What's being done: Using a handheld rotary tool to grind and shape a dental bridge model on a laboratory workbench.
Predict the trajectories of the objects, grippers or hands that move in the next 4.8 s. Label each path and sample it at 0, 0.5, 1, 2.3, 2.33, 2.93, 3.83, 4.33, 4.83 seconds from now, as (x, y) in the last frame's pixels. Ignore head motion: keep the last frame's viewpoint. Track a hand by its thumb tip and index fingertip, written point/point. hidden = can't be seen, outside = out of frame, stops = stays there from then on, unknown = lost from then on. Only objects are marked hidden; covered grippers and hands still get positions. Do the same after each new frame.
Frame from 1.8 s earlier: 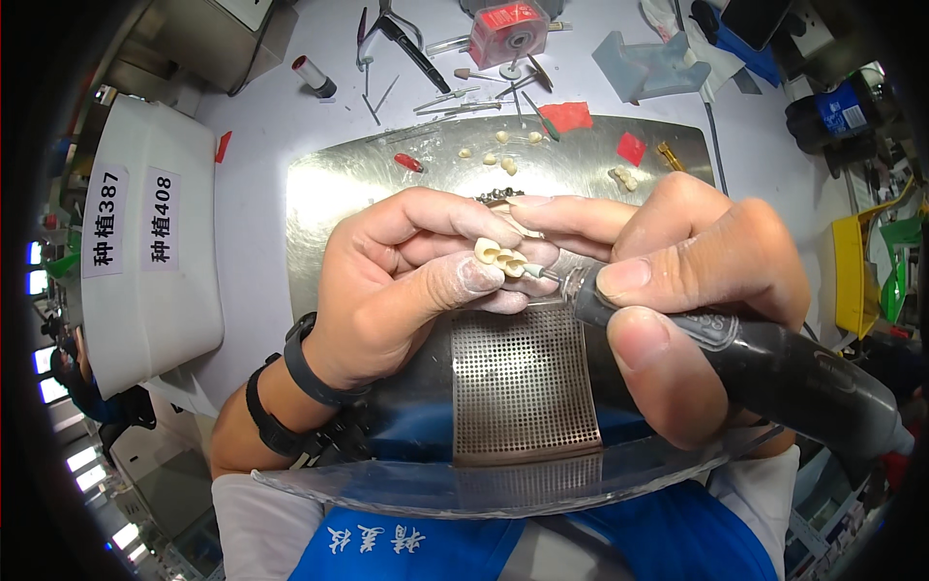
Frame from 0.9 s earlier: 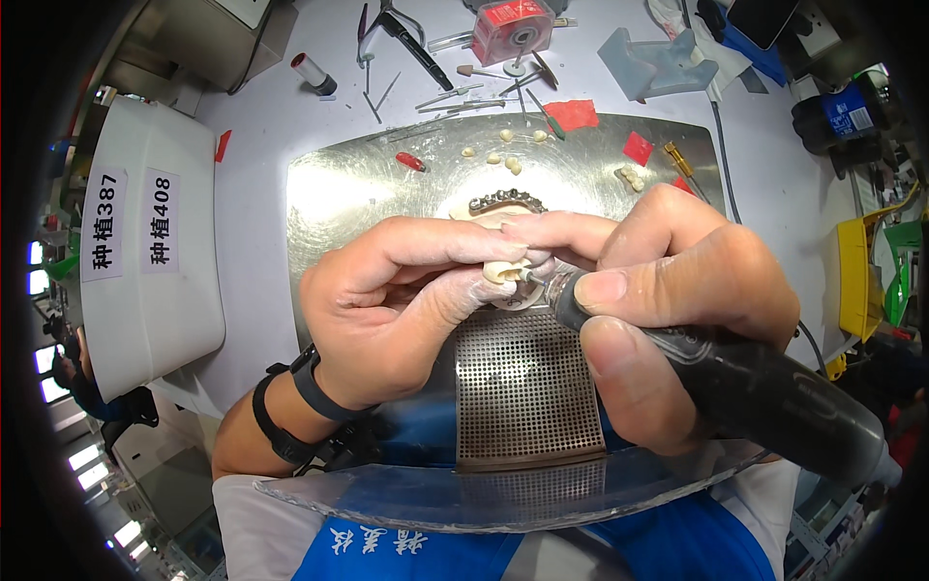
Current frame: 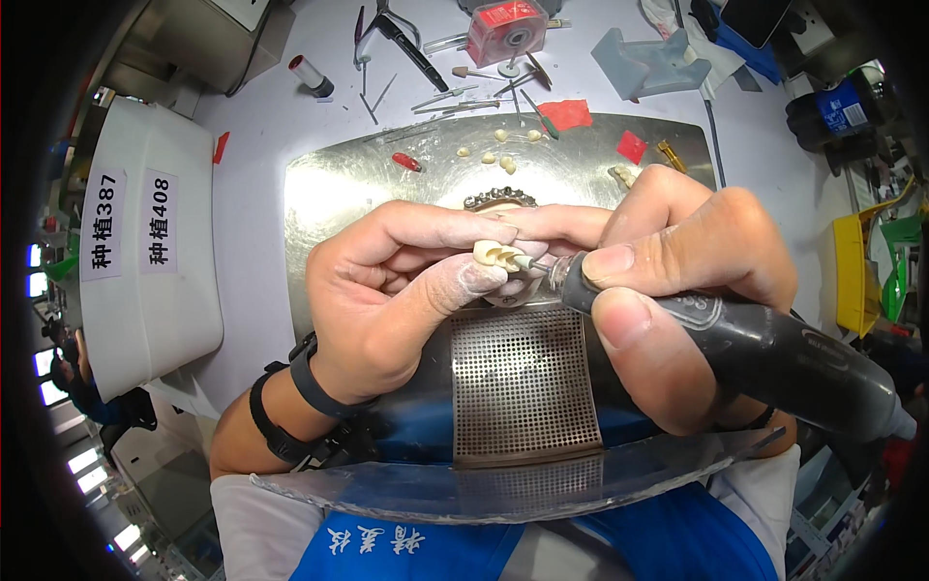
ivory three-tooth dental bridge: (496, 256) (493, 256) (491, 254) (495, 254) (496, 254) (497, 258) (499, 254) (489, 258) (485, 224)
dark gray handheld rotary tool: (733, 341) (732, 333) (729, 330) (730, 333) (730, 334) (728, 337) (729, 333) (734, 314) (769, 211)
left hand: (468, 273)/(485, 234) (466, 271)/(485, 236) (467, 271)/(484, 232) (474, 270)/(490, 226) (474, 268)/(488, 225) (477, 276)/(493, 237) (475, 272)/(496, 233) (463, 274)/(484, 233) (382, 227)/(396, 206)
right hand: (604, 313)/(619, 274) (588, 312)/(602, 271) (587, 304)/(598, 269) (584, 301)/(601, 263) (584, 299)/(601, 261) (577, 313)/(602, 273) (581, 300)/(599, 264) (595, 299)/(603, 260) (697, 158)/(670, 126)

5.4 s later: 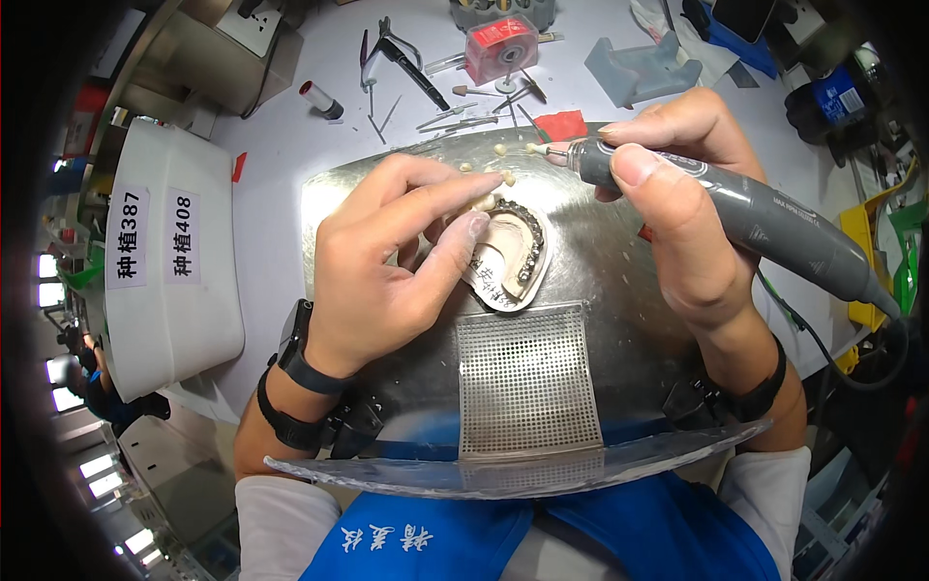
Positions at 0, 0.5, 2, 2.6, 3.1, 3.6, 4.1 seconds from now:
ivory three-tooth dental bridge: (483, 202) hidden (455, 206) (541, 203) (547, 214) (475, 227) (385, 274)
dark gray handheld rotary tool: (733, 206) (708, 224) (658, 238) (665, 209) (654, 219) (659, 255) (657, 284)
plaster jaw model with metal framework: (504, 253) (504, 253) (504, 269) (542, 277) (560, 286) (508, 280) (468, 310)
left hand: (463, 226)/(489, 177) (483, 218)/(490, 195) (511, 416)/(480, 165) (531, 357)/(503, 171) (536, 373)/(473, 161) (443, 203)/(538, 196) (336, 215)/(457, 271)
right hand: (641, 167)/(617, 137) (570, 161)/(558, 137) (563, 258)/(570, 165) (581, 180)/(539, 152) (587, 180)/(529, 158) (550, 253)/(555, 157) (557, 335)/(564, 228)

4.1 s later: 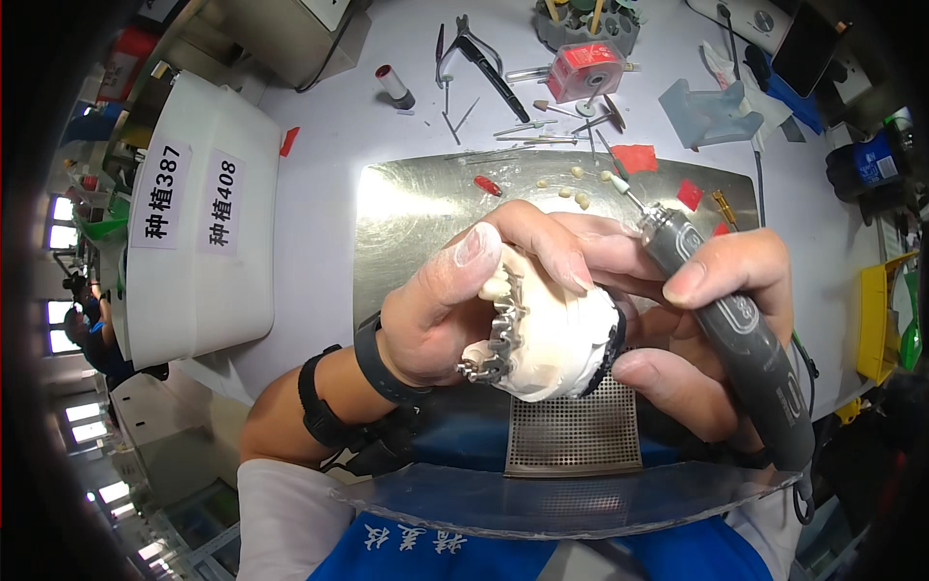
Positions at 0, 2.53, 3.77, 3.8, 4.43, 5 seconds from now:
ivory three-tooth dental bridge: (496, 285) (615, 178) (569, 222) stops
dark gray handheld rotary tool: (733, 327) (775, 264) (730, 284) (727, 281) (718, 297) (713, 295)
plaster jaw model with metal framework: (543, 327) (622, 263) (573, 267) (571, 266) (576, 278) (576, 278)
left hand: (450, 213)/(566, 292) (591, 299)/(581, 165) (542, 286)/(570, 194) (542, 284)/(570, 197) (564, 248)/(570, 223) (551, 242)/(576, 216)
right hand: (631, 361)/(670, 268) (697, 209)/(685, 166) (622, 246)/(636, 197) (616, 252)/(632, 201) (603, 276)/(623, 219) (600, 272)/(619, 220)

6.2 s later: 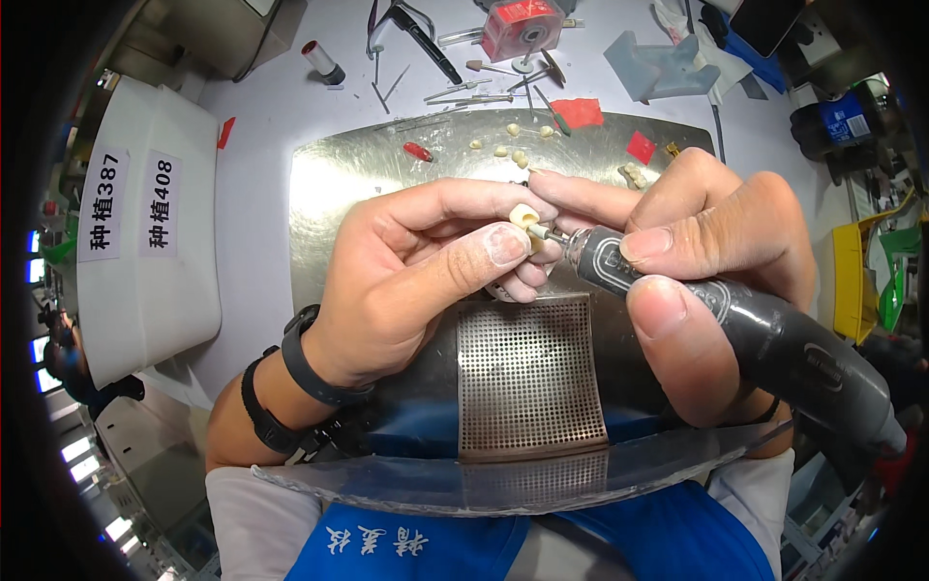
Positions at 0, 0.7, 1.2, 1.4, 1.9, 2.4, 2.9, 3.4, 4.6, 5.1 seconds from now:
ivory three-tooth dental bridge: (524, 219) (532, 228) (534, 231) (534, 231) (526, 237) (524, 238) (524, 237) (525, 235) (529, 242) (523, 238)
dark gray handheld rotary tool: (733, 322) (741, 334) (730, 349) (731, 349) (735, 341) (730, 349) (729, 342) (750, 320) (740, 335) (736, 348)
left hand: (502, 238)/(536, 205) (514, 254)/(537, 212) (513, 259)/(531, 213) (513, 259)/(533, 217) (505, 255)/(531, 220) (496, 250)/(525, 212) (494, 253)/(521, 219) (499, 241)/(531, 211) (504, 262)/(529, 223) (494, 250)/(526, 220)
right hand: (643, 296)/(656, 244) (634, 294)/(647, 246) (633, 304)/(638, 265) (634, 307)/(643, 266) (631, 305)/(652, 265) (637, 315)/(657, 268) (637, 300)/(658, 260) (658, 293)/(678, 246) (642, 304)/(652, 258) (630, 315)/(648, 274)

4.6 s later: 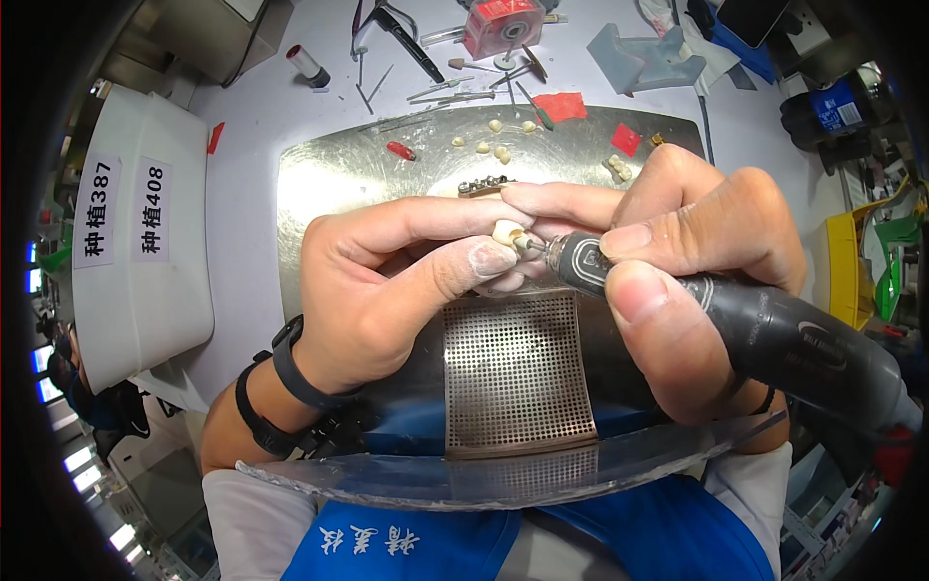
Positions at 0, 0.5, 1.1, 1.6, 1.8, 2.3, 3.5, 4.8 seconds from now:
dark gray handheld rotary tool: (729, 322) (725, 336) (737, 322) (728, 338) (748, 318) (728, 343) stops
left hand: (484, 256)/(510, 216) (474, 244)/(506, 213) (488, 252)/(509, 213) (480, 262)/(502, 228) (469, 240)/(506, 216) (478, 251)/(502, 221) (484, 237)/(510, 209) (469, 248)/(495, 218)
right hand: (623, 293)/(632, 244) (612, 305)/(626, 260) (621, 291)/(631, 252) (630, 301)/(641, 263) (663, 290)/(683, 240) (619, 303)/(633, 266) (621, 295)/(633, 261) (603, 307)/(618, 279)

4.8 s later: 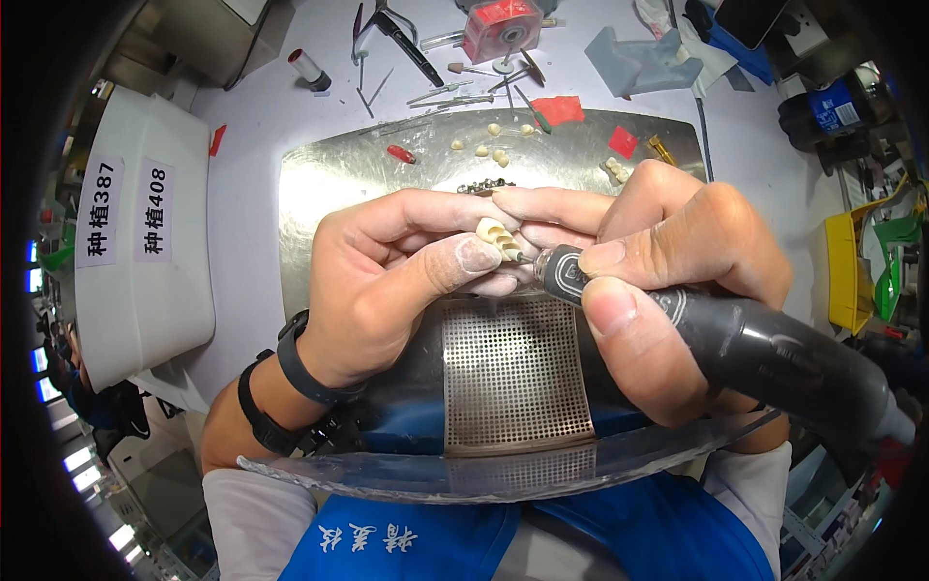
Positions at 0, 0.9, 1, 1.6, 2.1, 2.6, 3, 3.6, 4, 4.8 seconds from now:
ivory three-tooth dental bridge: (498, 238) (483, 182) (480, 178) (474, 184) (449, 166) (458, 178) (435, 190) (512, 170) (498, 170) (498, 186)
dark gray handheld rotary tool: (718, 334) (744, 192) (732, 180) (662, 214) (663, 215) (659, 216) (614, 213) (726, 228) (697, 210) (725, 220)
plaster jaw model with metal framework: (492, 238) (492, 238) (492, 238) (491, 232) (483, 237) (497, 259) (485, 267) (561, 302) (557, 286) (516, 297)
left hand: (468, 247)/(494, 218) (458, 207)/(487, 160) (462, 197)/(490, 154) (511, 319)/(485, 159) (510, 328)/(455, 134) (512, 351)/(462, 149) (486, 438)/(446, 150) (544, 370)/(476, 139) (529, 358)/(459, 140) (524, 358)/(491, 143)
right hand: (598, 304)/(613, 276) (666, 137)/(640, 112) (645, 111)/(613, 91) (551, 171)/(541, 134) (571, 205)/(559, 137) (587, 239)/(581, 147) (570, 414)/(600, 144) (648, 415)/(716, 161) (619, 404)/(676, 116) (556, 400)/(693, 140)

